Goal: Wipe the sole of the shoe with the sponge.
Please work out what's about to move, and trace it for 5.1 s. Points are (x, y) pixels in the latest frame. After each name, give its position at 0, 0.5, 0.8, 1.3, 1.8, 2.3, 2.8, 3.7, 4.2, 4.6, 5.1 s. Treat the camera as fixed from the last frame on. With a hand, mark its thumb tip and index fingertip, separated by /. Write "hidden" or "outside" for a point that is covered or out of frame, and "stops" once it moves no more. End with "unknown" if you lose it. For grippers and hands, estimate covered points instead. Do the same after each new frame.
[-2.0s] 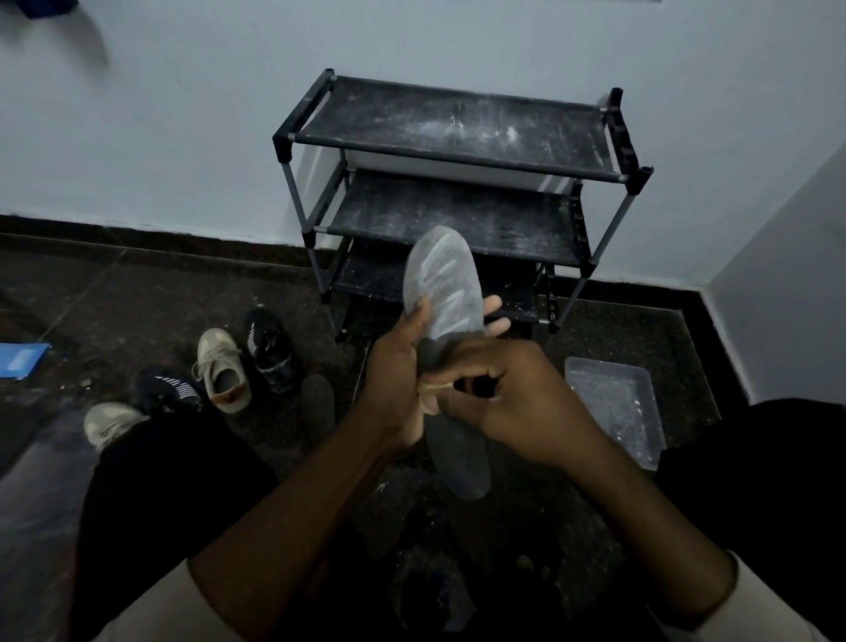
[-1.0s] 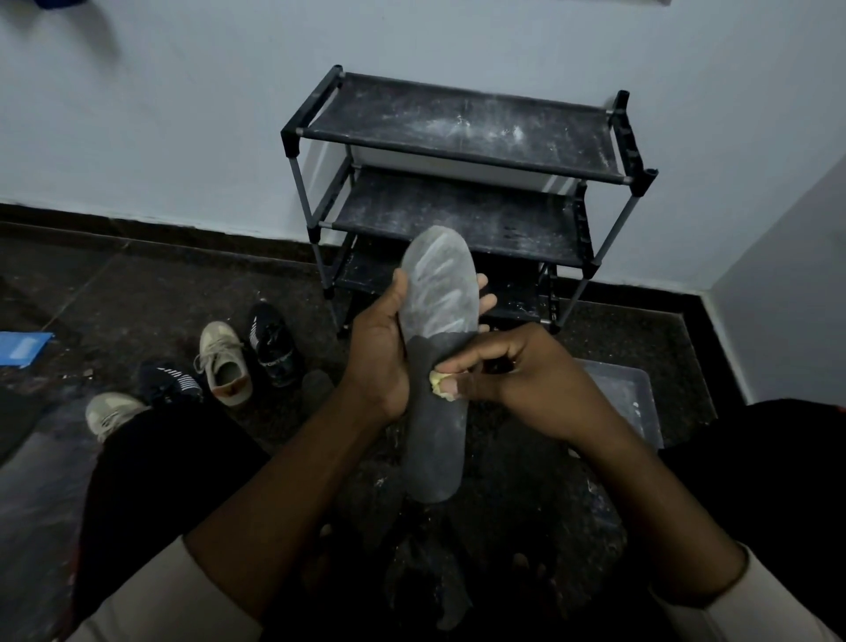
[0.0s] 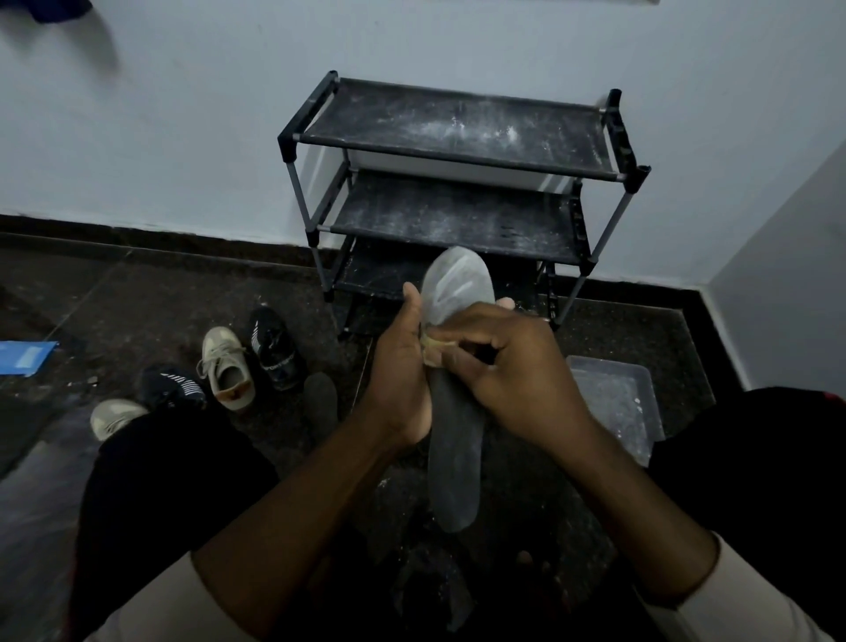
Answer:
grey insole with white residue: (456, 389) (459, 396) (454, 393) (453, 394) (456, 394) (456, 388) (457, 389) (467, 390) stops
small yellow sponge: (432, 348) (438, 350) (447, 352) (442, 366) (449, 352) (474, 345) (473, 343) (479, 323) (491, 318) (498, 305) (470, 331)
left hand: (411, 288)/(479, 298) (411, 293)/(477, 306) (421, 293)/(475, 308) (416, 303)/(469, 306) (423, 303)/(474, 308) (422, 302)/(468, 302) (468, 373)/(483, 325) (475, 376)/(480, 332) (473, 375)/(475, 333) (480, 378)/(483, 341) (479, 377)/(484, 334)
right hand: (438, 354)/(429, 335) (448, 352)/(437, 339) (453, 350)/(447, 342) (449, 365)/(438, 355) (458, 352)/(448, 346) (486, 342)/(473, 331) (479, 359)/(467, 336) (485, 327)/(483, 305) (500, 321)/(496, 305) (503, 304)/(503, 293) (479, 333)/(477, 315)

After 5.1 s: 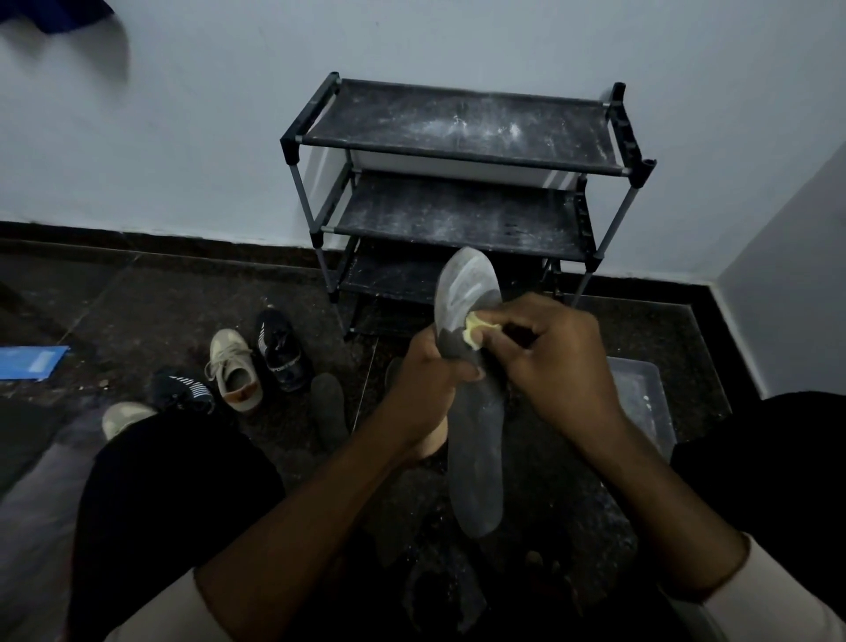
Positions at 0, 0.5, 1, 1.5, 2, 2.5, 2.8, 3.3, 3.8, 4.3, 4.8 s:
grey insole with white residue: (476, 392) (479, 396) (483, 402) (481, 407) (487, 411) (475, 403) (471, 400) (489, 411) (496, 419) (500, 428) (500, 430)
small yellow sponge: (475, 330) (477, 314) (479, 318) (458, 346) (472, 325) (478, 332) (480, 329) (460, 330) (466, 312) (474, 312) (492, 299)
left hand: (484, 375)/(488, 332) (485, 378)/(500, 343) (496, 380)/(503, 340) (491, 386)/(507, 354) (494, 391)/(512, 330) (487, 354)/(488, 318) (480, 351)/(488, 322) (494, 365)/(502, 299) (491, 378)/(486, 296) (498, 384)/(493, 301) (501, 388)/(501, 303)
right hand: (484, 331)/(481, 313) (480, 327)/(478, 297) (486, 320)/(480, 299) (466, 344)/(455, 325) (479, 324)/(467, 310) (487, 333)/(481, 316) (487, 331)/(482, 314) (465, 340)/(458, 316) (476, 317)/(470, 297) (484, 310)/(480, 294) (497, 297)/(495, 286)

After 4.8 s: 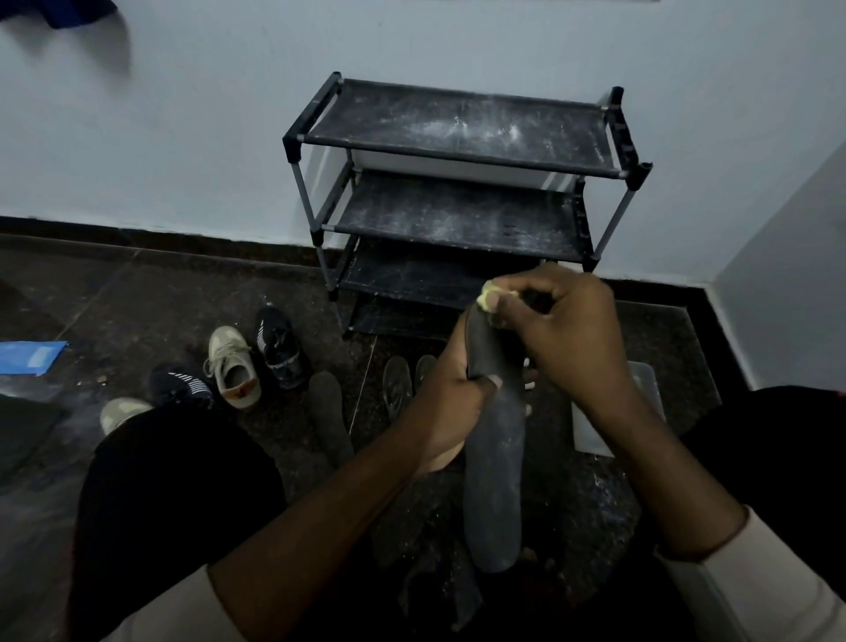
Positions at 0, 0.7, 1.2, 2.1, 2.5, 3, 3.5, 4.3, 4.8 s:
grey insole with white residue: (497, 425) (493, 420) (491, 420) (488, 410) (493, 415) (495, 420) (496, 424) (428, 381) (402, 392)
small yellow sponge: (490, 297) (483, 310) (496, 316) (493, 312) (508, 300) (488, 301) (494, 293) (457, 348) (411, 380)
left hand: (499, 384)/(499, 301) (493, 380)/(494, 292) (492, 377)/(490, 296) (480, 362)/(475, 296) (489, 368)/(488, 297) (493, 371)/(488, 301) (492, 377)/(495, 307) (423, 333)/(420, 334) (395, 369)/(393, 369)
right hand: (495, 295)/(494, 284) (490, 311)/(489, 297) (503, 313)/(497, 306) (499, 307)/(498, 302) (513, 293)/(512, 290) (497, 295)/(495, 290) (498, 287)/(496, 283) (461, 341)/(453, 340) (413, 380)/(410, 382)

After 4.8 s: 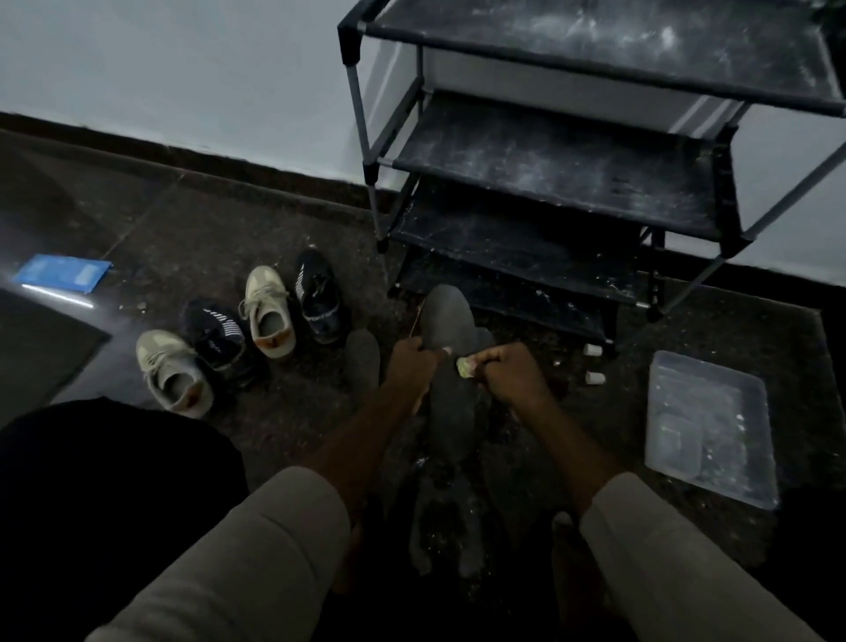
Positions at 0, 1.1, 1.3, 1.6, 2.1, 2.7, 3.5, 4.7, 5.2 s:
grey insole with white residue: (451, 375) (396, 364) stops
small yellow sponge: (465, 367) (403, 377) (406, 378) (406, 377) (453, 374) (454, 383) (496, 325) (529, 375) (502, 390)
dark insole with glossy streaks: (441, 364) (441, 364) (441, 364) (441, 364) (441, 364) (442, 370) (479, 311) (512, 197) (524, 184)
left hand: (448, 351)/(444, 348) (382, 375)/(376, 379) (384, 373)/(378, 377) (384, 371)/(377, 375) (420, 371)/(415, 374) (432, 365)/(422, 371) (466, 321)/(484, 318) (452, 229)/(562, 287) (451, 233)/(527, 240)
right hand: (468, 367)/(463, 369) (402, 378)/(406, 383) (407, 379)/(410, 381) (407, 378)/(407, 386) (453, 375)/(450, 384) (454, 386)/(458, 395) (496, 323)/(490, 320) (522, 397)/(523, 346) (509, 401)/(499, 371)

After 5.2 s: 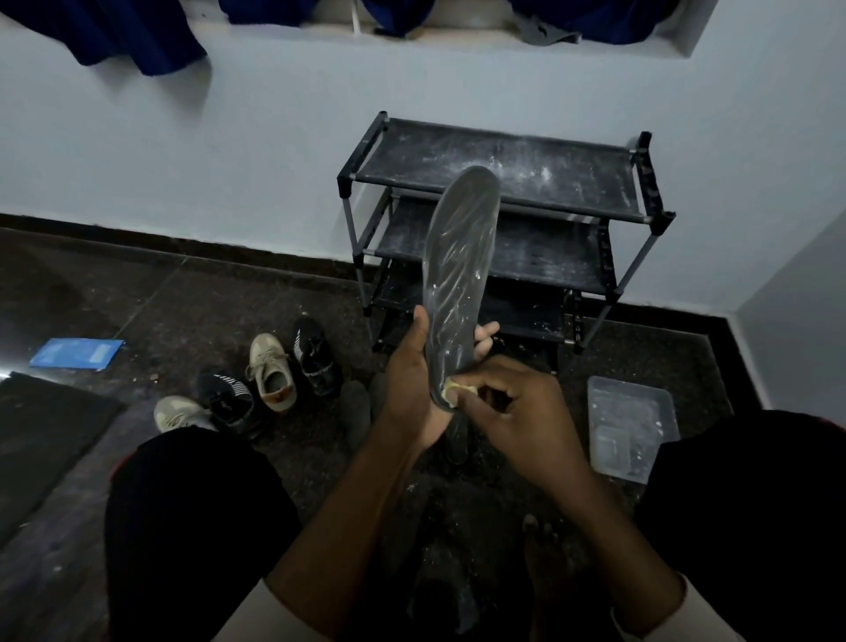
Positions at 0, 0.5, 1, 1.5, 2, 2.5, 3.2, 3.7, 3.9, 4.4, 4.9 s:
small yellow sponge: (453, 390) (458, 387) (456, 408) (451, 402) (473, 391) (471, 397) (484, 373) (471, 380) (482, 364) (480, 313) (462, 324)
dark insole with glossy streaks: (457, 285) (462, 293) (459, 296) (464, 297) (457, 296) (447, 293) (468, 298) (471, 307) (473, 305) (466, 255) (455, 251)
left hand: (422, 313)/(463, 312) (427, 321)/(473, 328) (427, 320)/(472, 325) (430, 322)/(476, 329) (423, 321)/(474, 324) (416, 316)/(472, 316) (433, 325)/(491, 334) (436, 329)/(491, 334) (439, 327)/(498, 338) (431, 277)/(480, 276) (425, 273)/(472, 279)
right hand: (457, 395)/(451, 381) (465, 387)/(457, 373) (462, 404)/(454, 391) (457, 403)/(449, 392) (478, 390)/(473, 380) (474, 397)/(468, 385) (491, 372)/(485, 359) (480, 380)/(474, 369) (489, 364)/(485, 353) (487, 307)/(483, 303) (469, 320)/(462, 315)

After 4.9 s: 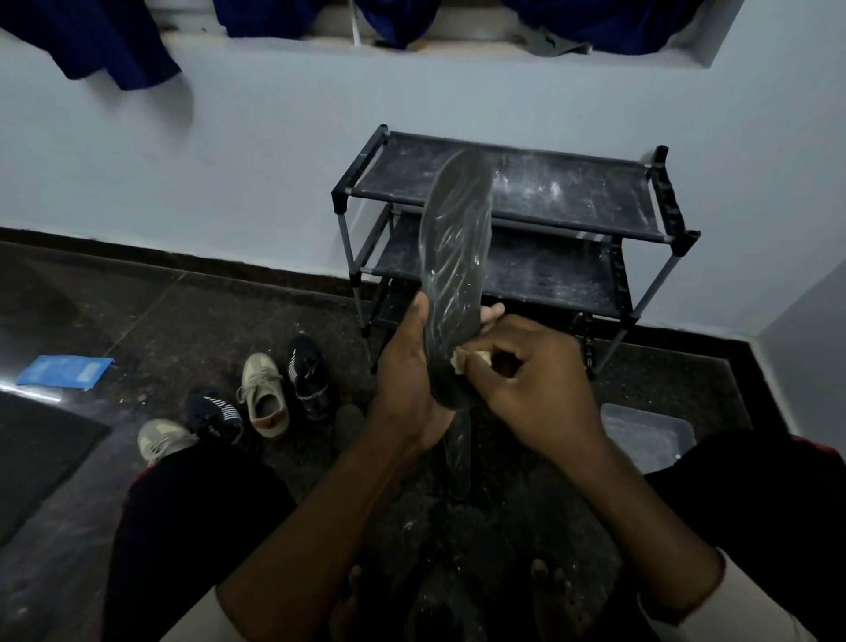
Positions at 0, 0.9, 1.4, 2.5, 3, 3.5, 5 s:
small yellow sponge: (461, 359) (445, 367) (448, 360) (429, 417) (437, 384) (453, 403) (472, 354)
dark insole with glossy streaks: (453, 275) (426, 300) (436, 307) (442, 319) (454, 327) (433, 317) (453, 344)
left hand: (420, 299)/(474, 305) (386, 288)/(466, 308) (394, 291)/(467, 307) (401, 300)/(468, 313) (417, 308)/(479, 316) (392, 301)/(458, 310) (415, 311)/(477, 319)
right hand: (470, 354)/(462, 349) (446, 373)/(443, 355) (454, 361)/(446, 352) (440, 406)/(425, 400) (444, 381)/(433, 374) (454, 399)/(451, 390) (480, 350)/(474, 345)

